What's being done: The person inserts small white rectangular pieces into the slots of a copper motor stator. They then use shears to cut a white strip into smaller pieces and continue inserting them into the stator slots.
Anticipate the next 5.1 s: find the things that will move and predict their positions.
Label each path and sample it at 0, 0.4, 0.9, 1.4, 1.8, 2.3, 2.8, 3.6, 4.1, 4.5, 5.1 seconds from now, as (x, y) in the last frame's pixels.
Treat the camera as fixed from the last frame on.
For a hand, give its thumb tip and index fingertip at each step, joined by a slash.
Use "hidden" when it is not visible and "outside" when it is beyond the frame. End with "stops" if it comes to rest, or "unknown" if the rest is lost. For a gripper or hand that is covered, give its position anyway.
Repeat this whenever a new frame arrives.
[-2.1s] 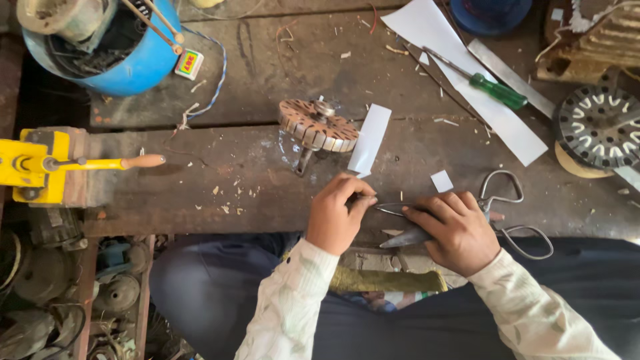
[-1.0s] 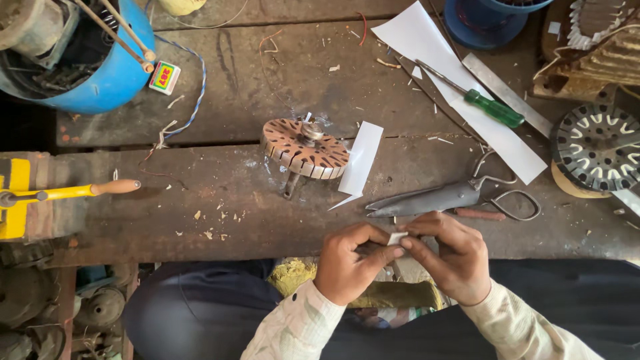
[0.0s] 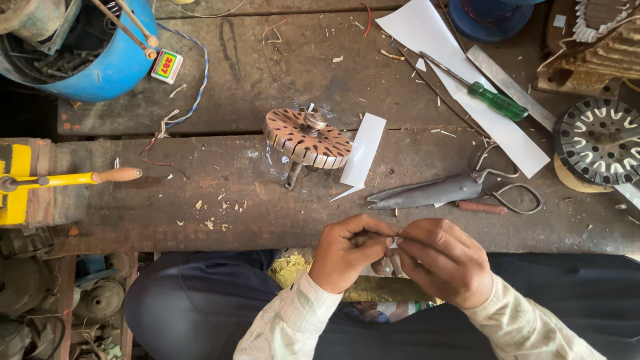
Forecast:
copper motor stator with shaft: (308, 138) (308, 138) (309, 138) (335, 194) (325, 194) (323, 196) (323, 198) (328, 198) (364, 186) (361, 188) (357, 190)
small white paper piece: (394, 241) (392, 236) (385, 242) (377, 228) (325, 215) (324, 215) (322, 216) (336, 211) (366, 198) (364, 200) (356, 203)
left hand: (387, 244)/(390, 237) (386, 237)/(389, 228) (318, 147)/(262, 126) (330, 227)/(306, 195) (327, 237)/(311, 221) (329, 241)/(308, 227) (328, 240)/(303, 206) (342, 252)/(313, 200) (361, 224)/(355, 186) (356, 222)/(354, 188) (352, 210)/(348, 191)
right hand: (402, 249)/(404, 239) (401, 245)/(403, 225) (393, 248)/(394, 235) (389, 233)/(391, 221) (339, 220)/(337, 208) (331, 234)/(320, 216) (336, 224)/(330, 215) (355, 230)/(349, 209) (379, 219)/(395, 191) (371, 224)/(388, 187) (367, 227)/(383, 194)

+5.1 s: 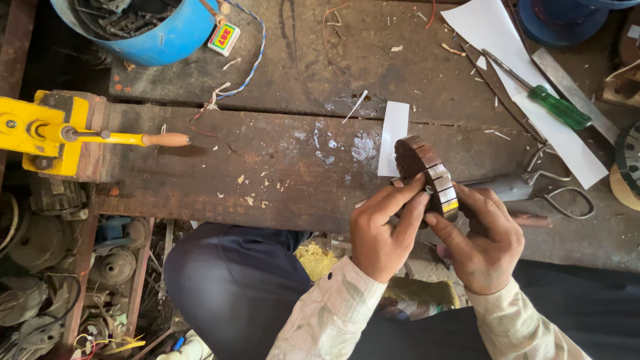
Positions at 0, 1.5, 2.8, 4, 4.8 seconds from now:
copper motor stator with shaft: (427, 177) (390, 186) stops
small white paper piece: (428, 189) (390, 205) (393, 203) (392, 198) (392, 206)
left hand: (423, 196)/(422, 175) (366, 211)/(372, 197) (369, 214)/(375, 205) (364, 203)/(371, 194) (365, 208)/(369, 203)
right hand: (430, 216)/(454, 184) (404, 224)/(412, 198) (404, 210)/(407, 199) (394, 222)/(407, 193) (382, 239)/(407, 198)

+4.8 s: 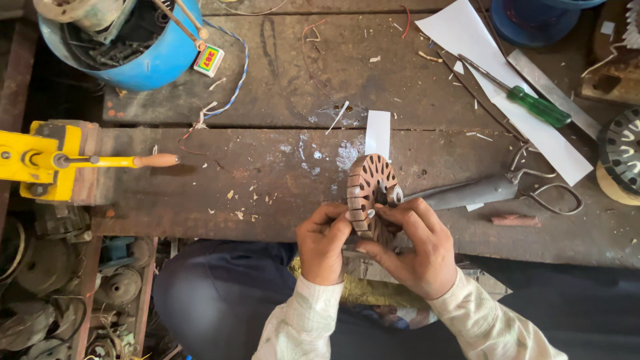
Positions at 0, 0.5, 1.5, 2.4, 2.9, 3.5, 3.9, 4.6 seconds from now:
copper motor stator with shaft: (372, 192) (369, 191) (368, 192) (433, 166) (437, 167) (436, 166) (436, 170) (437, 160)
small white paper piece: (371, 213) hidden hidden (443, 164) (444, 174) (443, 172) (441, 176) (452, 162)
left hand: (347, 217)/(351, 211) (348, 215)/(352, 210) (342, 212)/(348, 210) (428, 170)/(430, 122) (438, 180)/(438, 138) (435, 177)/(436, 132) (436, 182)/(433, 134) (435, 173)/(439, 129)
right hand: (361, 246)/(382, 205) (360, 242)/(376, 210) (357, 244)/(378, 208) (453, 183)/(457, 153) (445, 191)/(445, 167) (441, 188)/(452, 161) (440, 191)/(447, 165) (449, 172)/(456, 139)

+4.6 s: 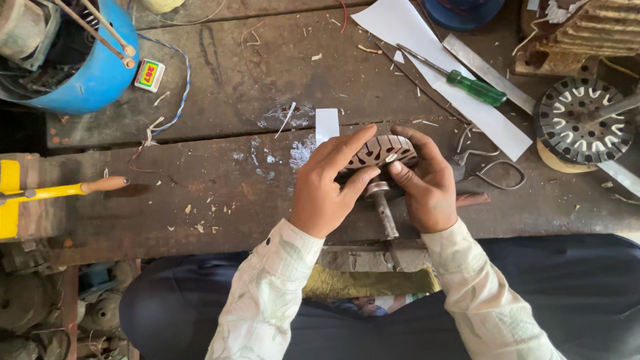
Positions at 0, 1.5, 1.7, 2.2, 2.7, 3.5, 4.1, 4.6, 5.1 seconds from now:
copper motor stator with shaft: (378, 156) (377, 167) (372, 167) (339, 193) (327, 199) (326, 197) (324, 199) stops
small white paper piece: (392, 157) (387, 174) (379, 169) (354, 193) (328, 218) (324, 221) (323, 222) stops
left hand: (375, 170)/(370, 127) (372, 181)/(374, 139) (364, 177)/(361, 129) (338, 219)/(343, 145) (311, 226)/(334, 161) (312, 239)/(320, 227) (307, 233)/(313, 224) (307, 234)/(313, 222) (304, 231)/(308, 220)
right hand: (393, 166)/(397, 132) (393, 177)/(401, 155) (386, 182)/(399, 154) (368, 216)/(361, 206) (348, 226)/(347, 213) (334, 230)/(336, 218) (332, 232)/(335, 223) (329, 230)/(333, 219) (335, 231)/(332, 220)

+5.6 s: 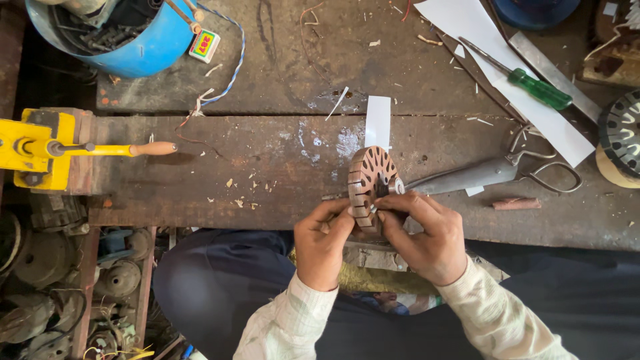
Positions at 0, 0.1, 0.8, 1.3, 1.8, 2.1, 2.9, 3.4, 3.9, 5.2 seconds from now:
copper motor stator with shaft: (372, 186) (372, 185) (372, 185) (373, 184) (373, 185) (372, 184) (375, 177) (378, 177) (377, 183) (317, 150)
large metal shears: (485, 172) (485, 172) (485, 172) (485, 172) (485, 172) (485, 172) (485, 172) (480, 174) (501, 147) (535, 129)
small white paper piece: (373, 208) (372, 209) hidden hidden hidden hidden (315, 159) (311, 145) (311, 145) hidden
small white paper piece: (474, 190) (474, 190) (474, 190) (474, 190) (474, 190) (474, 190) (474, 190) (474, 190) (474, 190) (473, 168)
left hand: (351, 212)/(357, 203) (351, 212)/(357, 202) (352, 212)/(357, 202) (350, 212)/(353, 198) (347, 209)/(349, 200) (345, 208)/(349, 198) (300, 181)/(287, 160) (383, 156)/(374, 121) (373, 174)/(373, 140) (311, 166)/(308, 155)
right hand: (387, 214)/(385, 200) (386, 214)/(385, 199) (387, 212)/(385, 198) (371, 254)/(384, 202) (368, 241)/(387, 194) (369, 237)/(384, 189) (371, 229)/(388, 183) (485, 184)/(470, 145) (491, 154)/(502, 132) (476, 168)/(476, 145)

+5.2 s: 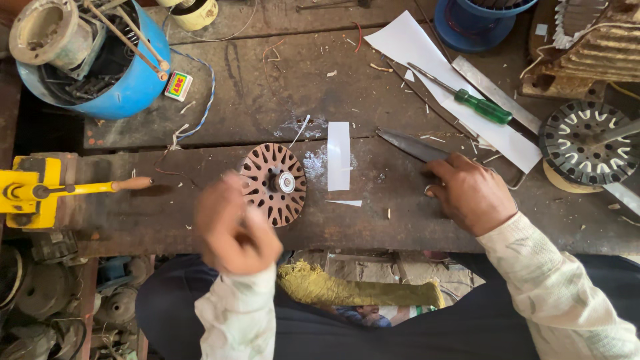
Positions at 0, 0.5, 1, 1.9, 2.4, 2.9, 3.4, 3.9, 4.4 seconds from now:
narrow white paper strip: (339, 156) (357, 157) (359, 165) (361, 154) (366, 153) (389, 175) (407, 180) (440, 181) (436, 187)
small white paper piece: (428, 190) (430, 185) (424, 182) (417, 181) (410, 182) (401, 184) (400, 191) (400, 198) (394, 194)
left hand: (253, 202)/(246, 194) (386, 221)/(357, 177) (365, 204)/(344, 167) (360, 188)/(330, 151) (354, 188)/(347, 169) (368, 184)/(357, 178) (369, 191)/(377, 172) (388, 211)/(389, 200) (382, 207)/(384, 195)
right hand: (428, 190)/(427, 169) (430, 188)/(435, 180) (431, 184)/(432, 179) (426, 186)/(425, 177) (424, 185)/(420, 176) (407, 191)/(412, 176) (405, 201)/(403, 191) (404, 208)/(401, 201) (405, 205)/(402, 197)

